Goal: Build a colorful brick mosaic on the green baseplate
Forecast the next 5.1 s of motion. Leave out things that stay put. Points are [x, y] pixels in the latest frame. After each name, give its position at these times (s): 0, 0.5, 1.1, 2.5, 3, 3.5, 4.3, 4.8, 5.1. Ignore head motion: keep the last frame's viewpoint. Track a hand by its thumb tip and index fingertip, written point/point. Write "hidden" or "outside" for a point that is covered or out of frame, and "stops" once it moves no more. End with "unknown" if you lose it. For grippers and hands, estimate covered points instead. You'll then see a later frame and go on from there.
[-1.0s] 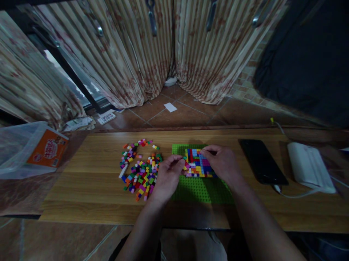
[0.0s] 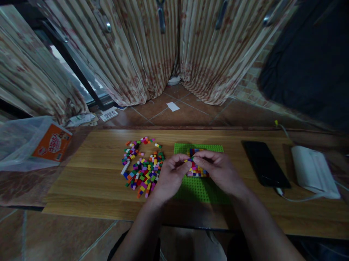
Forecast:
small pink brick: [193, 161] [206, 153] [201, 154] [203, 154] [203, 153] [201, 151] hidden hidden hidden
left hand: [196, 163]/[194, 163] [188, 160]/[187, 159] [188, 160]/[188, 160] [190, 161]/[189, 162] [190, 162]/[189, 162] [191, 162]/[190, 162] [187, 159]/[185, 155] [190, 159]/[188, 155] [187, 158]/[186, 155]
right hand: [192, 159]/[191, 163] [209, 153]/[204, 154] [203, 154]/[202, 157] [204, 153]/[203, 156] [207, 151]/[205, 154] [204, 150]/[202, 152] [206, 147]/[203, 150] [189, 160]/[187, 160] [189, 160]/[187, 160]

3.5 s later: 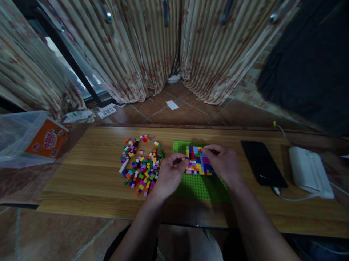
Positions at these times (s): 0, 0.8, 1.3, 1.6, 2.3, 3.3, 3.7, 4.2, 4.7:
small yellow brick: hidden [181, 156] [184, 155] [182, 154] [183, 157] [180, 158] [181, 158] [181, 156] [190, 162]
left hand: [190, 161]/[190, 161] [187, 157]/[185, 154] [190, 158]/[188, 154] [187, 156]/[185, 154] [193, 159]/[192, 160] [189, 160]/[187, 160] [190, 160]/[188, 160] [188, 157]/[186, 155] [192, 159]/[190, 160]
right hand: [203, 149]/[202, 151] [206, 146]/[203, 149] [189, 158]/[187, 159] [189, 159]/[187, 159] [197, 157]/[193, 157] [206, 148]/[202, 150] [204, 149]/[202, 150] [203, 150]/[200, 150] [191, 159]/[189, 163]

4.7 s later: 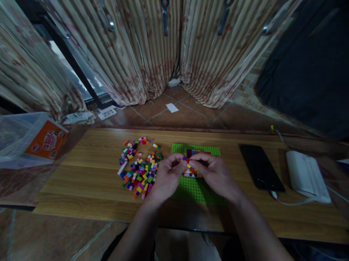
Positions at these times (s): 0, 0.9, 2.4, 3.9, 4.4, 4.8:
small red brick: hidden hidden hidden hidden [190, 161] [215, 148]
small yellow brick: [188, 165] [203, 154] [204, 154] hidden hidden hidden
right hand: [189, 162]/[187, 166] [204, 154]/[202, 155] [205, 152]/[203, 155] [198, 154]/[196, 156] [190, 163]/[189, 168] [214, 149]/[213, 150]

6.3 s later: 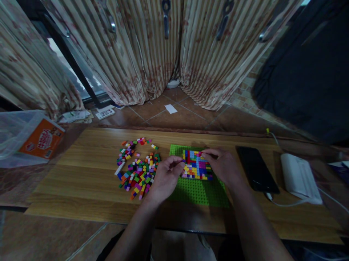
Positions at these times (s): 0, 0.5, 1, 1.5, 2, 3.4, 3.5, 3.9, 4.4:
long yellow brick: hidden hidden [190, 170] [185, 166] [185, 166] [193, 164] [195, 164] [207, 158] [204, 156]
small purple brick: hidden [186, 161] [190, 160] [209, 152] [203, 153] hidden hidden hidden hidden
left hand: [186, 164]/[186, 164] [188, 164]/[186, 159] [190, 166]/[188, 159] [188, 165]/[188, 164] [187, 165]/[188, 163] [195, 167]/[193, 165] [197, 167]/[195, 165] [195, 165]/[194, 161] [189, 163]/[189, 162]
right hand: [204, 154]/[201, 154] [188, 162]/[186, 164] [189, 163]/[187, 166] [210, 153]/[209, 153] [203, 154]/[202, 155] [199, 169]/[195, 166] [200, 168]/[196, 166] [211, 161]/[209, 161] [208, 157]/[207, 159]

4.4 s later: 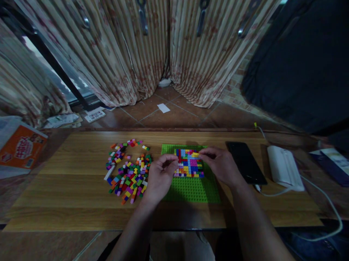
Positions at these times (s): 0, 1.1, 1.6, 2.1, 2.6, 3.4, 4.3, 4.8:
small green brick: hidden hidden hidden hidden hidden hidden [187, 158] [209, 146]
left hand: [180, 163]/[180, 161] [179, 163]/[180, 162] [178, 164]/[179, 163] [177, 163]/[178, 162] [137, 152]/[142, 144] [142, 152]/[147, 153] [188, 164]/[187, 163] [184, 162]/[183, 163]
right hand: [199, 155]/[197, 157] [195, 151]/[196, 150] [193, 151]/[194, 151] [195, 151]/[194, 152] [201, 149]/[199, 152] [202, 149]/[200, 151] [188, 160]/[184, 158] [209, 149]/[208, 147]

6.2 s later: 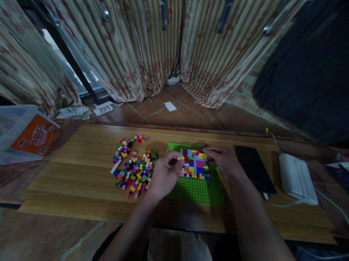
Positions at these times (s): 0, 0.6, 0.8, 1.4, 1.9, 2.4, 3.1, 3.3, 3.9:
small yellow brick: [182, 157] [187, 158] [187, 158] [191, 162] [211, 151] [207, 152] [207, 154] [207, 154] hidden
left hand: [184, 161]/[185, 163] [186, 161]/[188, 160] [187, 161]/[190, 160] [194, 165]/[192, 165] [187, 160]/[186, 161] [185, 161]/[185, 161] [185, 161]/[185, 161] [185, 161]/[185, 161] [186, 161]/[187, 158]
right hand: [203, 150]/[202, 151] [204, 149]/[204, 151] [215, 145]/[212, 149] [192, 162]/[190, 165] [214, 151]/[210, 152] [209, 153]/[204, 154] [207, 151]/[205, 154] [207, 151]/[205, 153] [190, 161]/[187, 158]

